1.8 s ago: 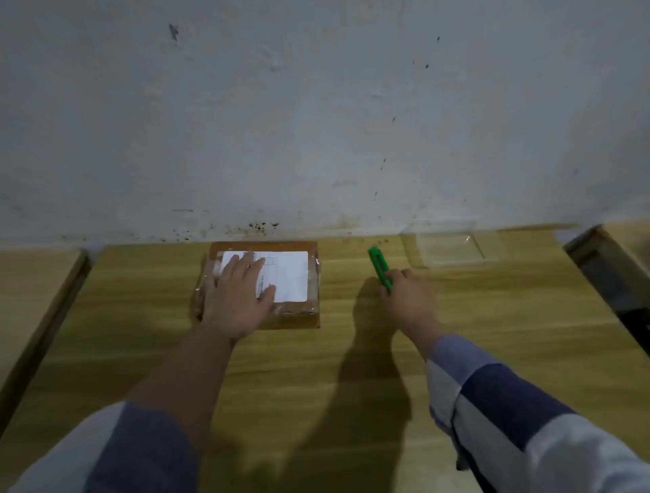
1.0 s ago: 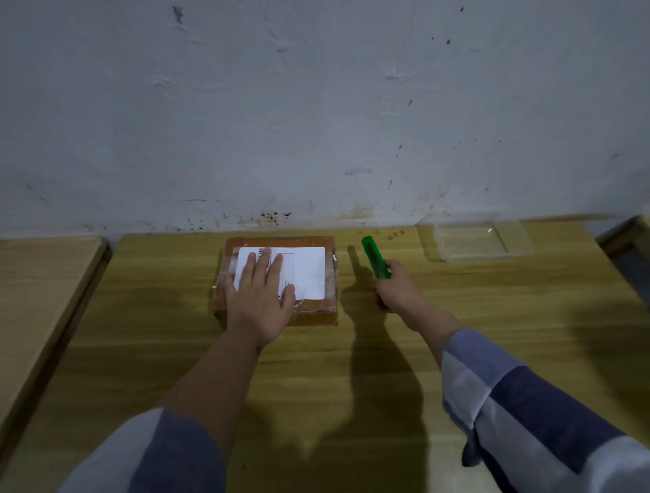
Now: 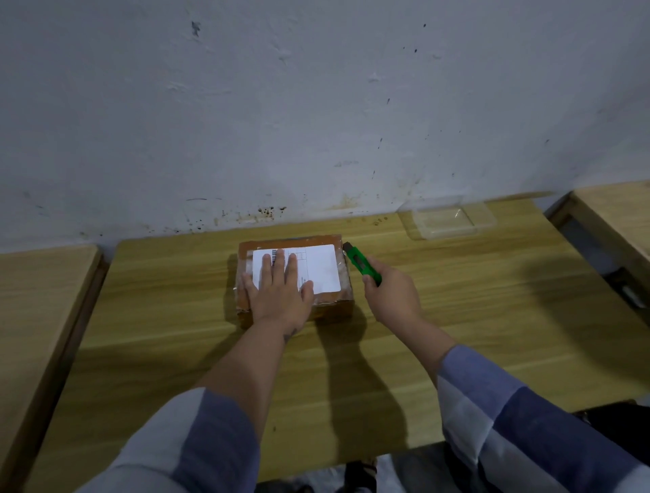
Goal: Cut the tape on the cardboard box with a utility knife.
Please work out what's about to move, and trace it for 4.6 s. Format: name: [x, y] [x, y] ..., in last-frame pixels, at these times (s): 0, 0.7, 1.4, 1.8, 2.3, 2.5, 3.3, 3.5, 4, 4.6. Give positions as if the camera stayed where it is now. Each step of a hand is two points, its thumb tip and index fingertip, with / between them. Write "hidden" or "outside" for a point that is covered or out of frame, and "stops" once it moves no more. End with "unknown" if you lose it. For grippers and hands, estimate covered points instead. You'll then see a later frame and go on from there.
brown cardboard box with white label: [295, 278] [294, 277] [294, 279] [294, 278] [292, 280] [295, 277] [313, 260] stops
green utility knife: [365, 266] [359, 269] [358, 294] [373, 302] [360, 272] [367, 276] [379, 227] [378, 248] [375, 257] [362, 247]
left hand: [309, 278]/[291, 251] [308, 277]/[291, 250] [306, 276]/[289, 249] [306, 275]/[288, 249] [279, 275]/[269, 243] [294, 272]/[286, 235] [312, 257]/[293, 230] [316, 258]/[293, 232] [341, 270]/[343, 244] [341, 268]/[338, 245]
right hand: [369, 274]/[371, 251] [360, 266]/[359, 244] [368, 307]/[356, 284] [380, 310]/[370, 279] [332, 295]/[350, 261] [328, 290]/[357, 271] [356, 233]/[371, 220] [372, 244]/[387, 231] [373, 254]/[377, 239] [365, 263]/[365, 237]

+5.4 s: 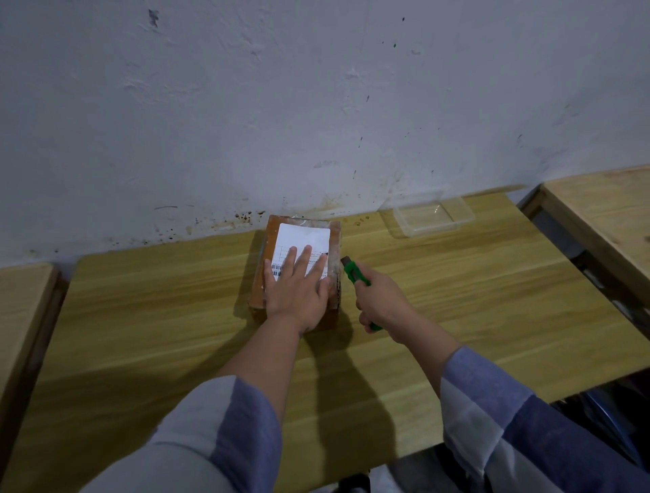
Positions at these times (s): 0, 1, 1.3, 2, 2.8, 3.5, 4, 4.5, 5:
green utility knife: [359, 280] [370, 293] [361, 285] [341, 245] [340, 251] [344, 264] [349, 278] [356, 296] [359, 306]
left hand: [327, 274]/[324, 249] [351, 309]/[326, 258] [350, 316]/[324, 260] [357, 307]/[322, 257] [356, 307]/[322, 256] [353, 309]/[323, 258] [316, 311]/[322, 259] [336, 302]/[322, 258] [304, 330]/[291, 268]
right hand: [360, 281]/[354, 258] [370, 295]/[367, 268] [361, 289]/[360, 263] [346, 260]/[348, 229] [352, 261]/[340, 240] [352, 282]/[345, 250] [359, 296]/[351, 261] [367, 306]/[350, 278] [363, 315]/[357, 299]

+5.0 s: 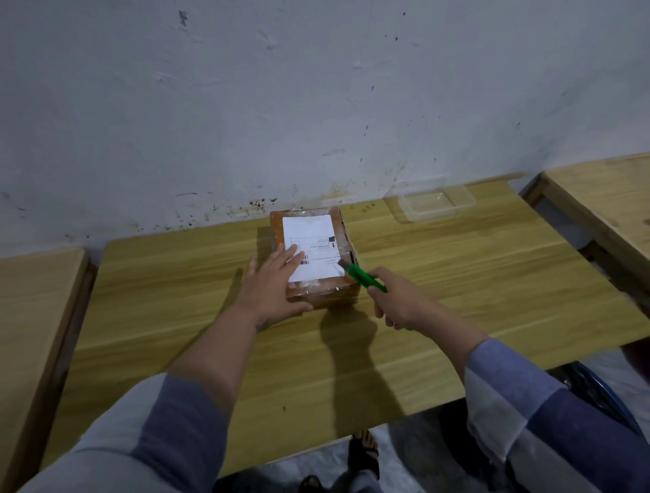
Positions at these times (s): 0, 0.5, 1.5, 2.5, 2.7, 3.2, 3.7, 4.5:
brown cardboard box with white label: [314, 254] [313, 255] [310, 244] stops
green utility knife: [367, 278] [362, 249] [371, 281] [358, 289] [357, 291] [349, 295] [344, 301] [332, 312]
left hand: [316, 302]/[303, 246] [312, 299]/[296, 250] [322, 283]/[299, 243] [321, 291]/[321, 246] [321, 292]/[321, 247] [321, 294]/[319, 248] [320, 295]/[318, 247] [315, 292]/[317, 246]
right hand: [371, 286]/[365, 273] [364, 262]/[364, 255] [371, 282]/[380, 258] [356, 287]/[365, 266] [356, 290]/[365, 267] [346, 297]/[360, 273] [340, 302]/[355, 277] [329, 313]/[338, 287]

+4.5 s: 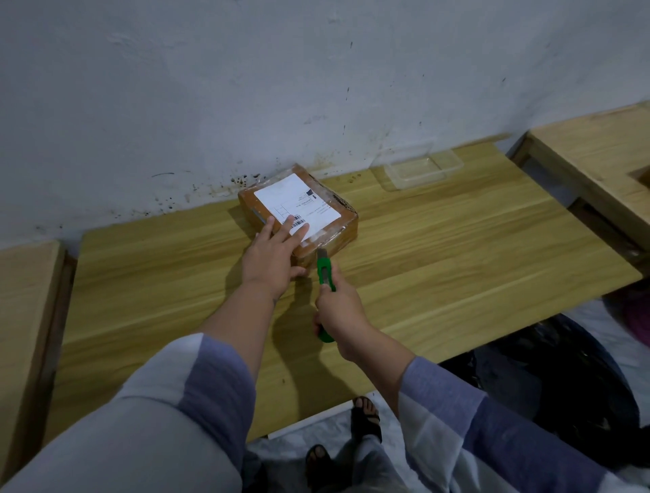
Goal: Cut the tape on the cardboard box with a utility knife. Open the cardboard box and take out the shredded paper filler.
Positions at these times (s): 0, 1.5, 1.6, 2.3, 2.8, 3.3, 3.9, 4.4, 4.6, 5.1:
brown cardboard box with white label: [299, 213] [300, 219] [300, 217] [299, 223] [300, 228] [305, 261] [300, 272] [300, 269] [304, 272] [304, 262]
green utility knife: [325, 283] [379, 207] [376, 202] [371, 208] stops
left hand: [306, 266]/[305, 219] [327, 218]/[300, 198] [330, 219]/[301, 198] [331, 227]/[304, 206] [300, 244]/[281, 216] [313, 295]/[256, 250] [282, 314]/[236, 276] [283, 312]/[235, 272] [283, 291]/[240, 262] [267, 240]/[216, 210]
right hand: [322, 285]/[330, 258] [377, 217]/[385, 209] [372, 210]/[381, 207] [305, 169]/[298, 162] [323, 180]/[316, 177] [356, 242]/[355, 233] [331, 291]/[329, 275] [331, 274]/[331, 271] [333, 259]/[330, 254] [343, 214]/[349, 175]

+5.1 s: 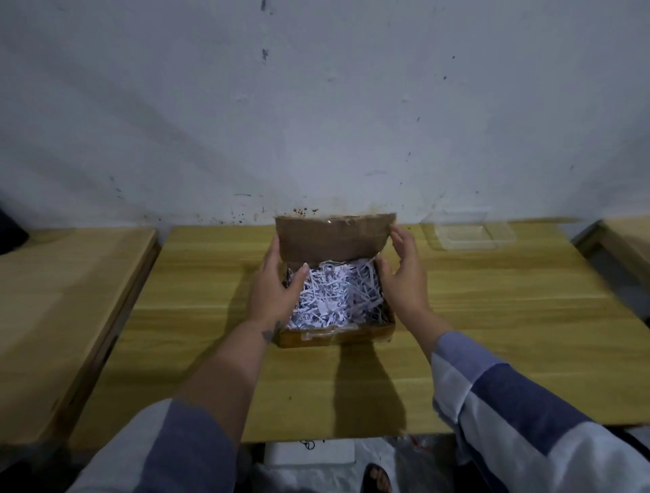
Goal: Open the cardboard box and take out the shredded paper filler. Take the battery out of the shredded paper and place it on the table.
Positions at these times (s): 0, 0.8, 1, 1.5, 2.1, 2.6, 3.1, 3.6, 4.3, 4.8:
bunch of white shredded paper: [335, 296] [335, 296] [335, 296] [332, 295] [333, 299] [333, 305] [333, 295] [384, 239] [519, 321] [540, 335]
left hand: [308, 264]/[274, 230] [302, 256]/[290, 230] [313, 269]/[299, 244] [328, 310]/[318, 267] [327, 327]/[327, 267] [323, 328]/[330, 269] [324, 321]/[331, 264] [376, 271]/[387, 207] [522, 347]/[513, 284] [538, 322]/[528, 293]
right hand: [378, 257]/[391, 225] [368, 249]/[368, 225] [369, 266]/[365, 254] [361, 298]/[350, 281] [346, 314]/[338, 266] [343, 314]/[334, 270] [345, 302]/[337, 273] [399, 249]/[396, 221] [543, 327]/[530, 303] [569, 320]/[554, 274]

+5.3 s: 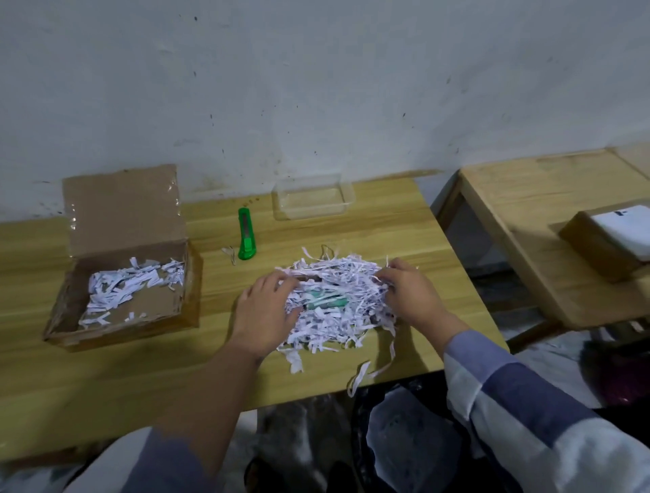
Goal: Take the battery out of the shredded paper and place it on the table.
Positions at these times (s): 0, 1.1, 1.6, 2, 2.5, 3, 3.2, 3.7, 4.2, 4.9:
pack of mint-green batteries with card backing: hidden hidden [314, 262] [322, 232] [319, 244] [318, 232] [324, 206] [372, 214] [372, 222] [370, 223]
left hand: [301, 304]/[299, 281] [314, 298]/[302, 274] [314, 298]/[298, 272] [331, 241]/[315, 221] [300, 262]/[309, 223] [305, 249]/[290, 208] [351, 247]/[344, 228] [323, 258]/[332, 267] [324, 266]/[326, 251] [300, 307]/[296, 281]
right hand: [392, 290]/[377, 279] [331, 228]/[337, 214] [308, 246]/[303, 235] [331, 203]/[335, 208] [357, 280]/[360, 255] [324, 233]/[320, 234] [326, 209]/[326, 213] [371, 211]/[381, 209] [378, 218]/[387, 216] [317, 292]/[320, 282]

